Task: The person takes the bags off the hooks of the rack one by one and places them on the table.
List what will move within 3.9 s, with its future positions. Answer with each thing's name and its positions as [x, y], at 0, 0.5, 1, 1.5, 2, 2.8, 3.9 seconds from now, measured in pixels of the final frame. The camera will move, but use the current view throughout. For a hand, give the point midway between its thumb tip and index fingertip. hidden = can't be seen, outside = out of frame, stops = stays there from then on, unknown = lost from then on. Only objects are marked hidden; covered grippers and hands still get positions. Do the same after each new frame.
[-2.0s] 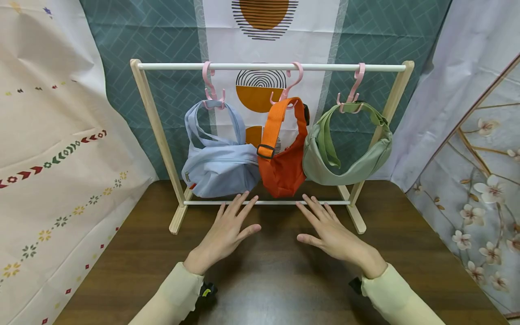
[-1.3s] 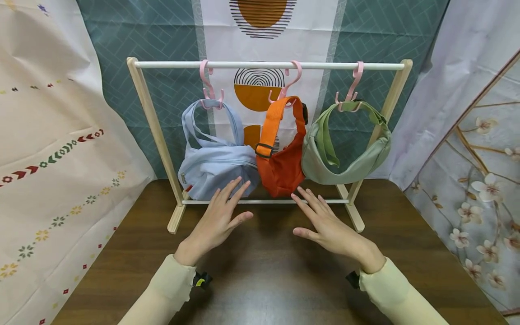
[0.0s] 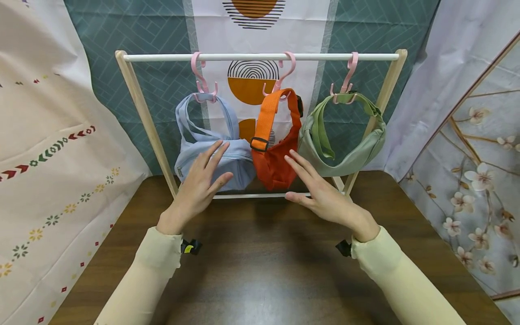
left hand: [227, 159] [222, 144] [218, 134] [209, 114] [205, 89] [202, 68] [202, 64]
right hand: [283, 178] [287, 160] [279, 152] [276, 144] [264, 139] [253, 130] [219, 113]

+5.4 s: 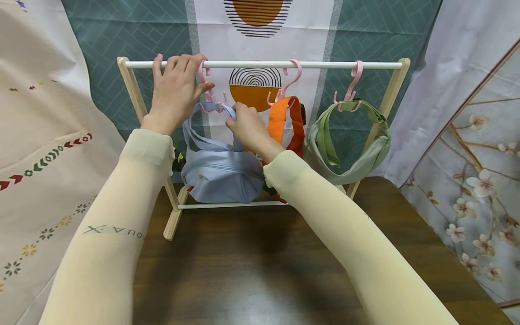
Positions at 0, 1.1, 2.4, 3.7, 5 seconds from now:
light blue fabric bag: [222, 174] [224, 183] [232, 192] [232, 190] [218, 205]
left hand: [206, 71] [204, 70] [194, 102] [202, 160] [191, 170]
right hand: [228, 116] [215, 113] [227, 125] [237, 123] [241, 157]

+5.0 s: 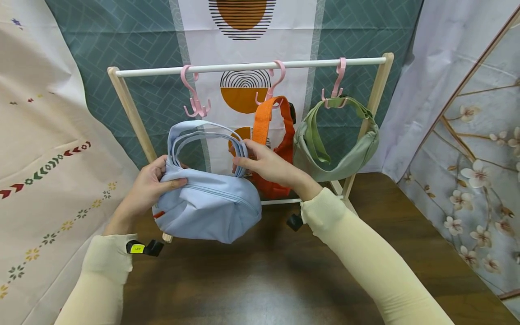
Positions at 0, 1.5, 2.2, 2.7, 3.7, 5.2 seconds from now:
light blue fabric bag: [208, 206] [202, 221] [200, 224] [200, 230] [201, 239] [202, 245]
left hand: [182, 174] [171, 193] [171, 198] [173, 203] [179, 208] [177, 217]
right hand: [230, 158] [222, 200] [219, 202] [218, 209] [222, 215] [226, 221]

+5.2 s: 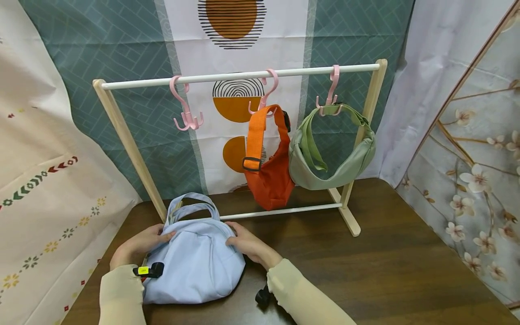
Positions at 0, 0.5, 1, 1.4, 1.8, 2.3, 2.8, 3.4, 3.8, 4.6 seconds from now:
left hand: [170, 231] [165, 235] [159, 226] [166, 215] [175, 199] [179, 197] [183, 195] [202, 195] [197, 190] [207, 178]
right hand: [221, 234] [222, 234] [222, 230] [214, 226] [207, 224] [232, 201] [248, 192] [267, 185] [281, 173] [289, 156]

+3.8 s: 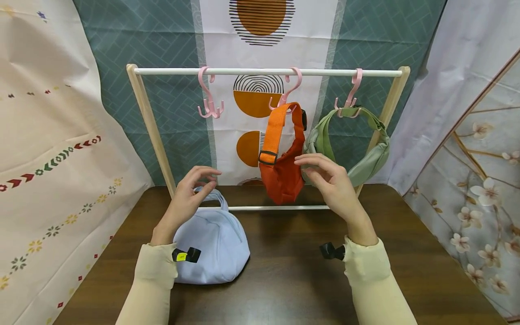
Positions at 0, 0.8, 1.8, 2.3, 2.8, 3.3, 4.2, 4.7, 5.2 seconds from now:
left hand: [215, 179] [227, 167] [243, 154] [250, 145] [257, 138] [264, 133] [273, 127] [274, 127] [264, 126]
right hand: [298, 168] [309, 153] [317, 107] [312, 94] [304, 83] [298, 77] [286, 76] stops

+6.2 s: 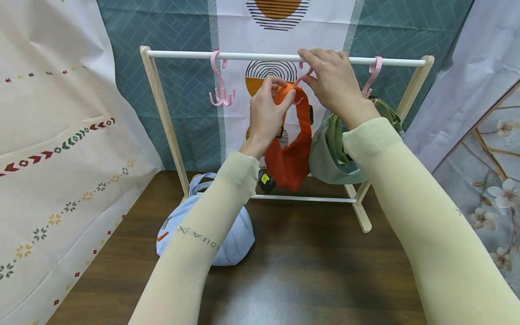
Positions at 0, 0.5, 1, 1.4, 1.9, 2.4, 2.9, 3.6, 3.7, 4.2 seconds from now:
orange waist bag: [288, 165] [284, 175] [276, 184] [270, 185] [266, 184] [266, 188] [286, 171] [295, 168] [296, 168] [299, 165]
left hand: [287, 87] [285, 82] [281, 94] [270, 94] [263, 93] [237, 109] [236, 142] [245, 156] [246, 157] [259, 166]
right hand: [298, 63] [299, 63] [299, 65] [305, 81] [290, 148] [297, 158] [319, 125] [316, 113] [314, 112] [305, 109]

